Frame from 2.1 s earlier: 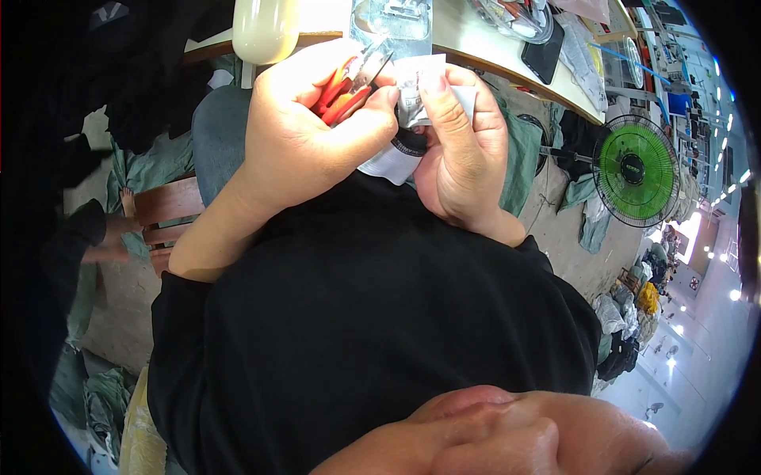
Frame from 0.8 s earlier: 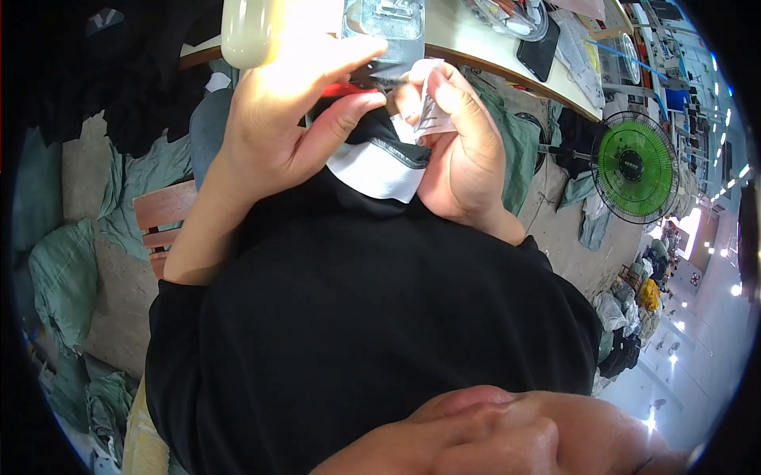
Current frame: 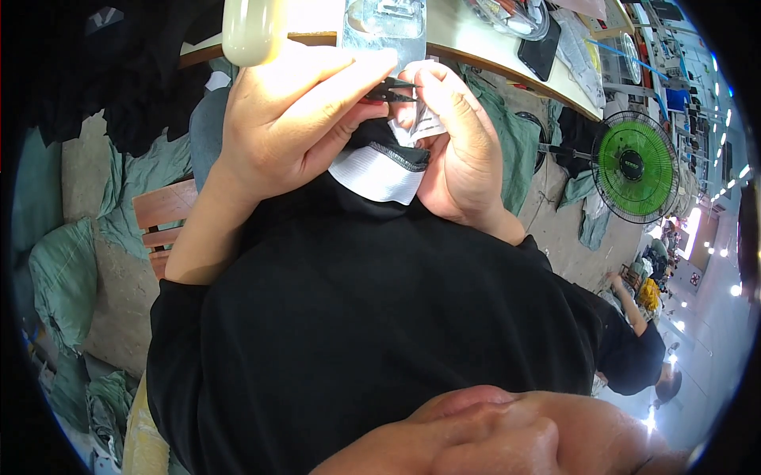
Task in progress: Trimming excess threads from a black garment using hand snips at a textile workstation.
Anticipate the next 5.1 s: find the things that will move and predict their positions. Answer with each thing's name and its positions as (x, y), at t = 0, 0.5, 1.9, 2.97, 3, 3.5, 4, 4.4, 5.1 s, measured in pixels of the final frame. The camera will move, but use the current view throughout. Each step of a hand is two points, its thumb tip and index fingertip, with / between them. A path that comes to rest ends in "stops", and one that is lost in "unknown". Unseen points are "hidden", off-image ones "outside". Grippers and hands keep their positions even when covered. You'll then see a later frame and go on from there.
red-handled thread snips: (380, 91) (385, 95) (300, 138) (355, 177) (358, 180) (351, 173) (332, 162) (356, 177) (351, 172)
black garment with white waistband: (380, 150) (388, 151) (380, 140) (399, 144) (400, 144) (396, 141) (380, 131) (393, 140) (387, 133)
white care label: (423, 112) (429, 117) (479, 146) (477, 131) stops
left hand: (373, 108)/(392, 63) (374, 105)/(386, 65) (364, 118)/(369, 99) (358, 110)/(373, 93) (359, 113)/(374, 97) (352, 115)/(364, 92) (341, 110)/(338, 89) (362, 125)/(364, 102) (355, 129)/(354, 103)
right hand: (442, 80)/(412, 76) (447, 80)/(423, 73) (400, 143)/(404, 126) (410, 113)/(400, 105) (408, 114)/(399, 106) (408, 112)/(400, 109) (408, 108)/(402, 110) (399, 116)/(394, 113) (400, 119)/(395, 106)

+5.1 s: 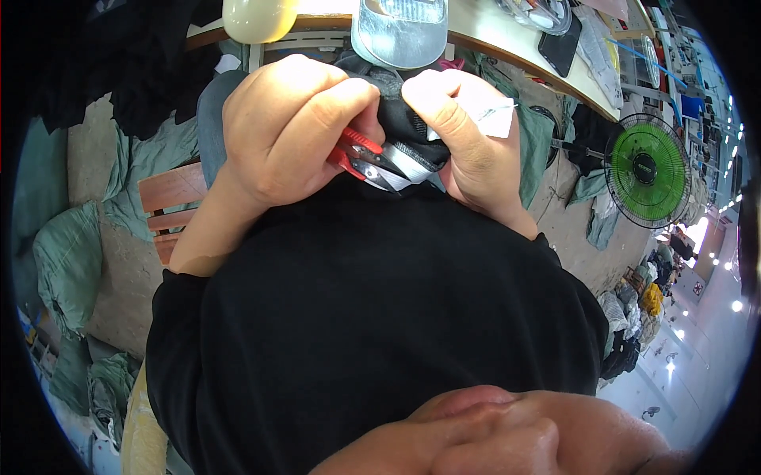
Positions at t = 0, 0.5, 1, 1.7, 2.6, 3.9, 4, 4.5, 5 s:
red-handled thread snips: (363, 158) (363, 155) (334, 152) (372, 84) (350, 157) (319, 46) (270, 52) (320, 112) (250, 60)
black garment with white waistband: (400, 119) (405, 120) (387, 119) (407, 126) (404, 115) (402, 133) (426, 112) (437, 124) (397, 112)
white care label: (489, 115) (493, 114) (485, 111) (490, 104) (498, 103) hidden hidden hidden hidden
left hand: (366, 114)/(367, 87) (371, 106)/(375, 81) (327, 86)/(320, 69) (366, 98)/(373, 53) (361, 153)/(366, 130) (358, 47)/(352, 26) (334, 39)/(331, 19) (385, 125)/(371, 109) (327, 62)/(344, 56)
right hand: (413, 105)/(408, 91) (421, 91)/(416, 94) (410, 99)/(408, 103) (441, 80)/(423, 71) (446, 83)/(426, 77) (426, 186)/(402, 147) (463, 133)/(433, 100) (498, 104)/(447, 71) (413, 120)/(409, 64)

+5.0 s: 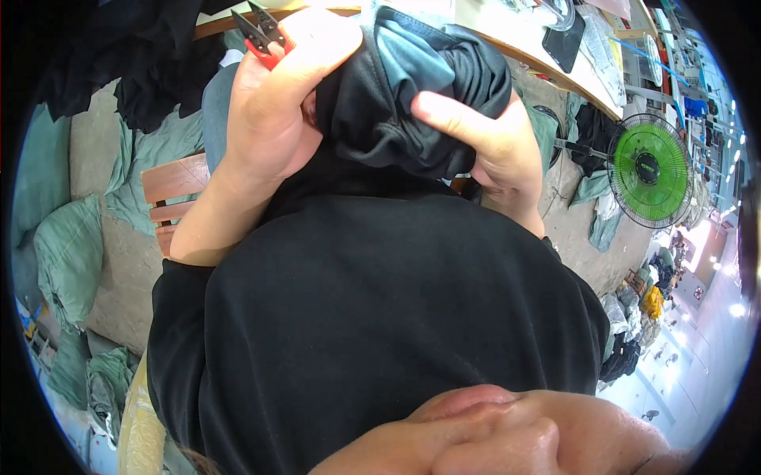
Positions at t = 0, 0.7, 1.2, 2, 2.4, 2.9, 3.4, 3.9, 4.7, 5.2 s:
red-handled thread snips: (264, 39) (282, 42) (351, 73) (393, 54) (402, 48) (399, 47) (395, 51) (397, 49) (386, 46) (387, 85)
black garment with white waistband: (407, 95) (394, 120) (542, 99) (461, 57) (466, 56) (458, 56) (458, 57) (454, 55) (456, 59) (466, 62)
left hand: (340, 44)/(357, 39) (364, 36)/(368, 44) (388, 81)/(421, 70) (372, 58)/(411, 20) (374, 60)/(401, 21) (378, 58)/(405, 28) (385, 69)/(403, 40) (386, 71)/(400, 46) (368, 58)/(400, 39) (385, 94)/(413, 41)
right hand: (422, 104)/(419, 51) (398, 144)/(373, 109) (626, 99)/(607, 66) (426, 79)/(427, 37) (407, 71)/(449, 44) (428, 78)/(417, 43) (416, 69)/(435, 51) (412, 74)/(433, 51) (420, 74)/(445, 34) (431, 76)/(452, 33)

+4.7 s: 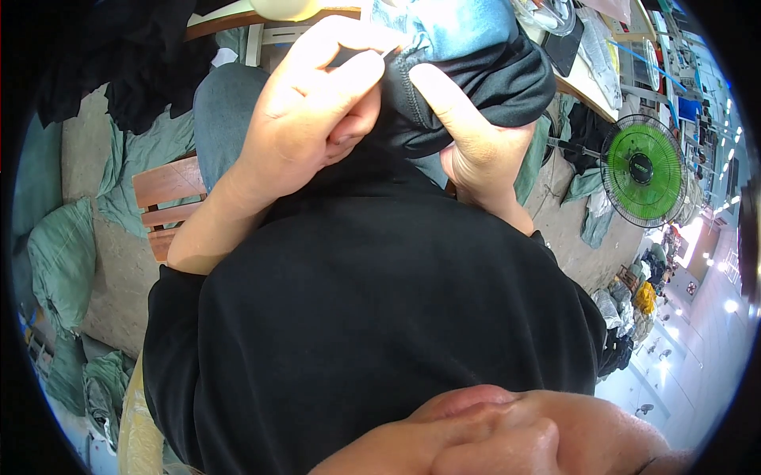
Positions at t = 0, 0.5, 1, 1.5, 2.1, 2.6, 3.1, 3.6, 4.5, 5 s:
red-handled thread snips: (385, 55) (387, 96) (387, 63) (396, 83) (331, 72) (378, 68) (388, 89) (399, 97) outside hidden
black garment with white waistband: (457, 68) (467, 71) (458, 75) (456, 77) (431, 100) (436, 104) (465, 80) (464, 76) (419, 115) (398, 133)
left hand: (367, 67)/(400, 47) (385, 105)/(414, 49) (366, 81)/(398, 41) (381, 97)/(428, 55) (373, 69)/(397, 65) (405, 78)/(420, 63) (395, 107)/(416, 50) (407, 113)/(433, 56) outside (384, 156)/(420, 119)
right hand: (419, 82)/(446, 42) (430, 85)/(454, 40) (437, 90)/(459, 40) (443, 93)/(458, 50) (433, 102)/(424, 51) (435, 102)/(427, 52) (474, 58)/(478, 55) (466, 57)/(473, 62) (452, 156)/(430, 101) (418, 224)/(449, 186)

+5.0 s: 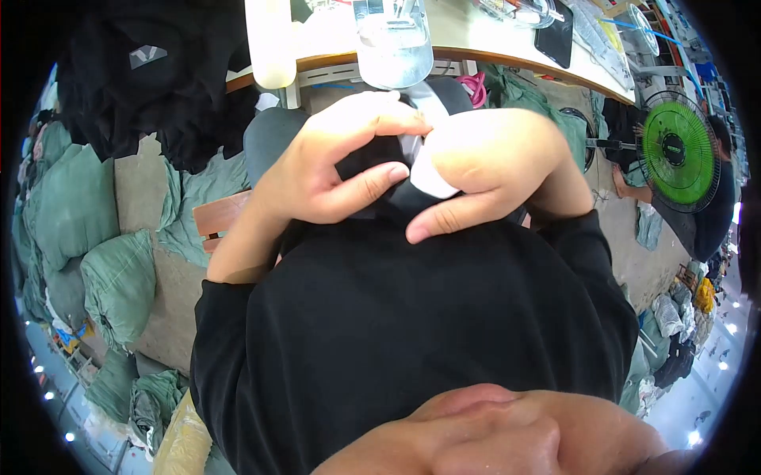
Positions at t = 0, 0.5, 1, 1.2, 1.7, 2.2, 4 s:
black garment with white waistband: (402, 148) (387, 118) (385, 95) (381, 59) (392, 61) (398, 64) (379, 63)
left hand: (392, 169)/(414, 134) (331, 183)/(308, 167) (288, 54)/(296, 57) outside (314, 40)/(309, 29) (347, 34)/(354, 14) (370, 104)/(389, 86)
right hand: (432, 225)/(459, 189) (464, 143)/(466, 127) (451, 53)/(438, 55) outside outside outside outside

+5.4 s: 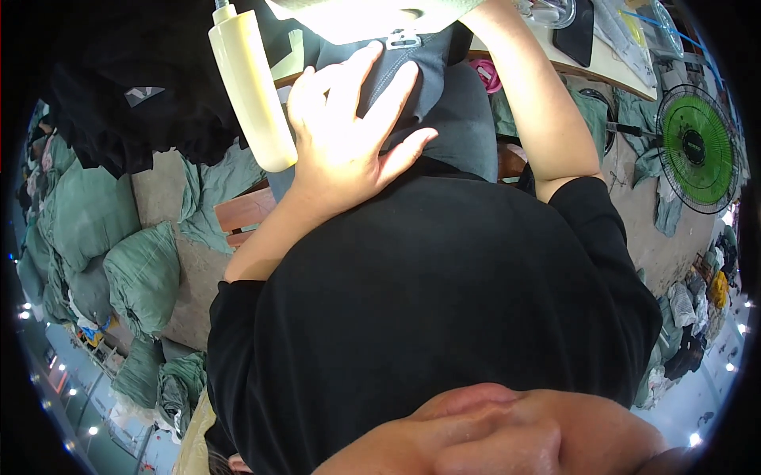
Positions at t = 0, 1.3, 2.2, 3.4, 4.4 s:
black garment with white waistband: (398, 81) (401, 82) (394, 81) (386, 74) (336, 163)
left hand: (418, 133)/(411, 73) (416, 130)/(410, 75) (415, 128)/(408, 70) (396, 118)/(404, 79) (359, 144)/(374, 99)

